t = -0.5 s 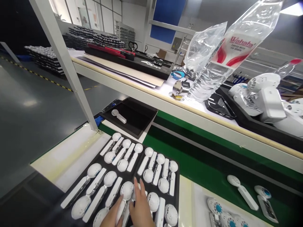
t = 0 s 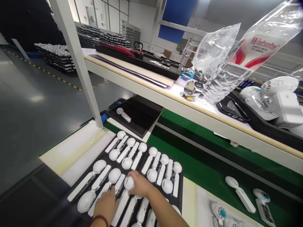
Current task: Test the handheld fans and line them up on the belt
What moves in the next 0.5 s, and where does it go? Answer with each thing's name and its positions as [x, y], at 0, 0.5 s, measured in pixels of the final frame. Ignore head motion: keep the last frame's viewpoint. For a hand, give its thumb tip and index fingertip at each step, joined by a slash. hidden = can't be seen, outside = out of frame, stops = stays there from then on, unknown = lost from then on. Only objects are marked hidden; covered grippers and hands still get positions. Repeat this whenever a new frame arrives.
white handheld fan: [116, 192] [110, 197]
left hand: [113, 198]/[113, 189] [105, 189]/[105, 182]

